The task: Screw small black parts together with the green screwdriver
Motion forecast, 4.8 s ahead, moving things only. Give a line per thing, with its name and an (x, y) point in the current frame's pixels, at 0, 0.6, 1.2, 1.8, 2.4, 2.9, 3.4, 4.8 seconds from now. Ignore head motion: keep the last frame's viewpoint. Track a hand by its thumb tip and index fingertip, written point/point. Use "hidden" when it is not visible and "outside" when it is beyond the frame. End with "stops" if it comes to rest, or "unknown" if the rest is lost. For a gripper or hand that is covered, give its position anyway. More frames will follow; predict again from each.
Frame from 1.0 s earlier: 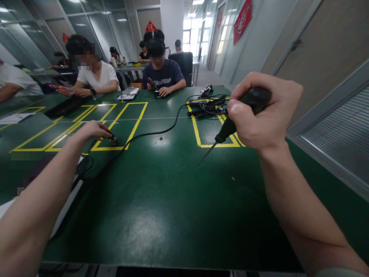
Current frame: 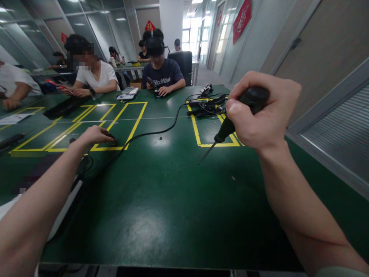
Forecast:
green-handled screwdriver: (227, 127) (226, 128) (226, 128) (229, 127) (254, 119) (225, 127) (215, 130) (215, 129)
small black plastic assembly: (112, 140) (113, 140) (114, 141) (113, 138) (179, 170) (182, 173) stops
left hand: (115, 140)/(110, 139) (116, 142)/(115, 140) (119, 141)/(115, 139) (122, 141)/(115, 140) (185, 180)/(186, 173) (192, 180)/(192, 170) stops
right hand: (224, 102)/(234, 111) (224, 104)/(232, 113) (223, 107)/(231, 112) (226, 107)/(233, 112) (258, 84)/(255, 96) (228, 103)/(228, 112) (206, 106)/(217, 115) (212, 108)/(217, 116)

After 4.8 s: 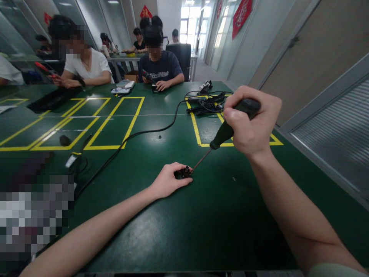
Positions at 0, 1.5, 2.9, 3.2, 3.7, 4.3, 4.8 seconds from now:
green-handled screwdriver: (224, 133) (218, 127) (218, 124) (214, 119) (212, 117) (211, 118) (211, 120)
small black plastic assembly: (183, 173) (177, 161) stops
left hand: (192, 181)/(193, 173) (186, 168)/(180, 163) (183, 165)/(178, 161) stops
right hand: (221, 109)/(226, 119) (215, 105)/(219, 115) (217, 108)/(225, 115) (217, 108)/(220, 103) (221, 102)/(218, 83) (223, 99)/(222, 88) (225, 96)/(221, 93)

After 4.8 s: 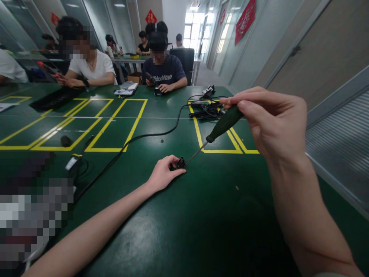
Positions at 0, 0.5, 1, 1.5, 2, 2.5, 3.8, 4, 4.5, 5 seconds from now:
right hand: (235, 105)/(232, 103) (227, 108)/(231, 97) (226, 108)/(230, 101) (231, 105)/(226, 98) (227, 104)/(224, 91) (225, 108)/(229, 101) (221, 112)/(225, 100) (228, 110)/(228, 92) (227, 110)/(223, 101) (232, 111)/(237, 108)

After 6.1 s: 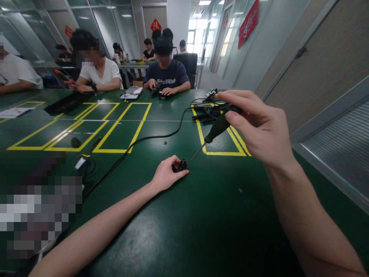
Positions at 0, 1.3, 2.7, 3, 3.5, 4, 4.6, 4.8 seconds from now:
green-handled screwdriver: (216, 131) (217, 137) (231, 131) (225, 133) (220, 134) (216, 138) (213, 145) (212, 140)
right hand: (222, 115)/(219, 103) (231, 121)/(242, 129) (259, 115)/(273, 115) (246, 108)/(261, 121) (239, 111)/(254, 124) (230, 111)/(235, 118) (230, 124)/(213, 121) (216, 128)/(208, 114)

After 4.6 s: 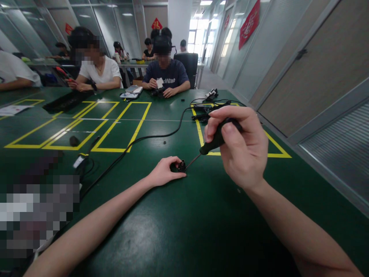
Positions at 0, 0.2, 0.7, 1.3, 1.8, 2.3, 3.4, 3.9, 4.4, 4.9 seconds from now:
green-handled screwdriver: (211, 145) (211, 140) (216, 135) (215, 136) (215, 135) (215, 127) (210, 124) stops
left hand: (187, 176)/(182, 169) (187, 176)/(182, 169) (186, 176)/(183, 169) (186, 176)/(183, 169) (186, 176)/(182, 169) (185, 172)/(181, 166) (182, 167)/(178, 162) stops
right hand: (229, 124)/(212, 121) (214, 128)/(207, 114) (233, 114)/(218, 113) (235, 112)/(222, 106) (225, 116)/(226, 115) (224, 110)/(228, 96) (221, 111)/(224, 103) (219, 113)/(227, 105) (217, 114)/(224, 105) (217, 112)/(214, 103)

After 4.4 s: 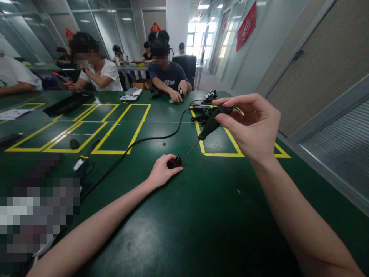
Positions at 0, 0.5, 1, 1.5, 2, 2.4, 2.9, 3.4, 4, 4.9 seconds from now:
green-handled screwdriver: (209, 128) (209, 128) (208, 127) (208, 128) (212, 132) (245, 137) (249, 139) (223, 139) (218, 140) (203, 156)
right hand: (215, 116)/(222, 107) (215, 114)/(212, 104) (213, 117)/(208, 106) (217, 117)/(221, 109) (228, 115)/(234, 123) (339, 87)/(302, 122) (338, 86)/(315, 123) (267, 103)/(264, 129) (254, 106)/(251, 131) (236, 139)/(231, 165)

